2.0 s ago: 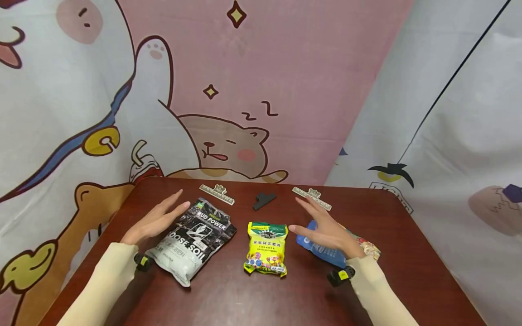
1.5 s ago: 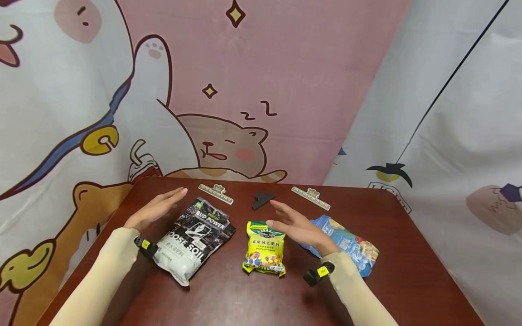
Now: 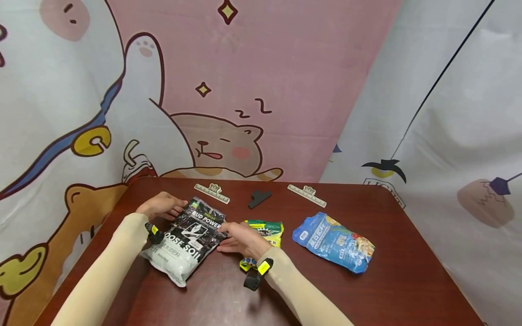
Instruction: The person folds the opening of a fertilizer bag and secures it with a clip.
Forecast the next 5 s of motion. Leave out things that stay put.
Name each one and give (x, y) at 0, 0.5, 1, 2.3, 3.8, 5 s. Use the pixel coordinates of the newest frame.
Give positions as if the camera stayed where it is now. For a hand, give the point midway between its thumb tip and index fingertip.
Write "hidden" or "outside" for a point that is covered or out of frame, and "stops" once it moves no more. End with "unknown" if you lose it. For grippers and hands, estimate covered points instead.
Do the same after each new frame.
black and white fertilizer bag: (186, 241) (187, 241) (186, 240) (190, 231) (199, 227) (198, 229)
left hand: (190, 206) (190, 210) (188, 209) (179, 194) (166, 203) (169, 203)
right hand: (229, 230) (225, 236) (225, 234) (226, 214) (233, 212) (227, 207)

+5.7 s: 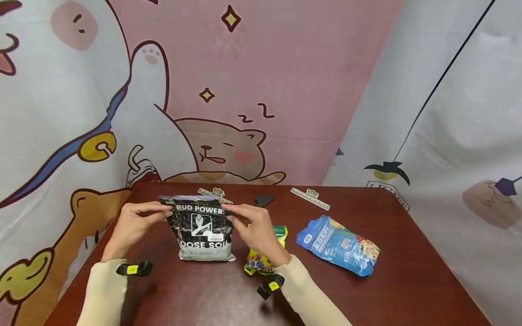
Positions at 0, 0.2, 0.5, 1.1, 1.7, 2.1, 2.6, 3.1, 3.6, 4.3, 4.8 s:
left hand: (174, 210) (175, 209) (175, 211) (174, 216) (184, 216) (195, 218) (204, 218) (205, 221) (202, 221) (198, 223) (193, 220)
right hand: (230, 212) (230, 211) (230, 213) (231, 218) (228, 217) (220, 217) (210, 217) (208, 219) (209, 220) stops

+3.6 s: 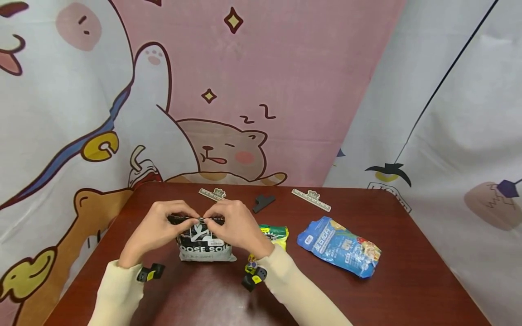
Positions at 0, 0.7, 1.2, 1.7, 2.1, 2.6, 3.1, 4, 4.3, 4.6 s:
left hand: (203, 221) (200, 223) (194, 220) (194, 221) (191, 220) (189, 223) (186, 222) (182, 223) (182, 222) (178, 222)
right hand: (210, 220) (211, 221) (214, 220) (214, 221) (218, 221) (218, 222) (221, 222) (225, 222) stops

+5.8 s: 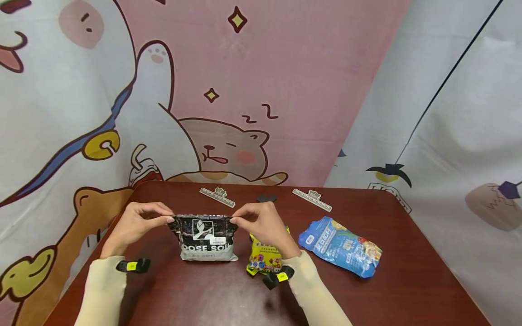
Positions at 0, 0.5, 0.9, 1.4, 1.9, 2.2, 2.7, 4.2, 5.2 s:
right hand: (237, 221) (239, 220) (240, 219) (242, 210) (242, 205) (240, 200) (234, 194) (224, 194) (222, 194)

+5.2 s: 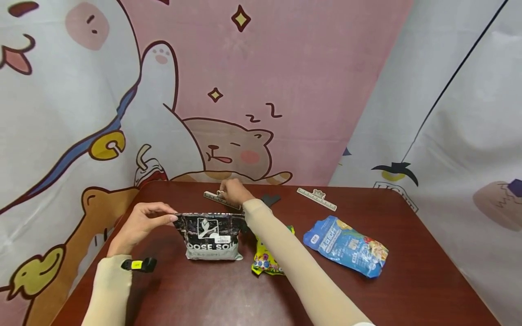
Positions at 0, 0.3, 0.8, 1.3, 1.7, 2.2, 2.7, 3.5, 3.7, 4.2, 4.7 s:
white bag clip: (222, 197) (221, 197) (221, 197) (222, 197) (224, 196) (229, 196) (229, 196) (221, 201) (218, 203) (211, 209) (202, 212)
right hand: (226, 194) (224, 194) (227, 193) (228, 193) (231, 192) (237, 189) (239, 188) (232, 193) (229, 196) (221, 201) (212, 205)

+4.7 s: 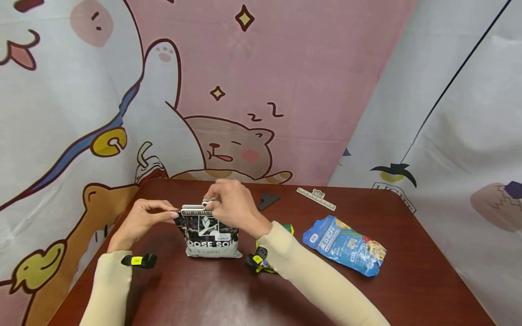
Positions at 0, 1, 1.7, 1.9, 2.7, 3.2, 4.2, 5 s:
black and white fertilizer bag: (211, 234) (211, 234) (211, 233) (211, 233) (210, 233) (212, 233) (212, 232) (203, 240)
right hand: (214, 203) (207, 208) (205, 211) (205, 210) (231, 207) (238, 213) (240, 208) (233, 211)

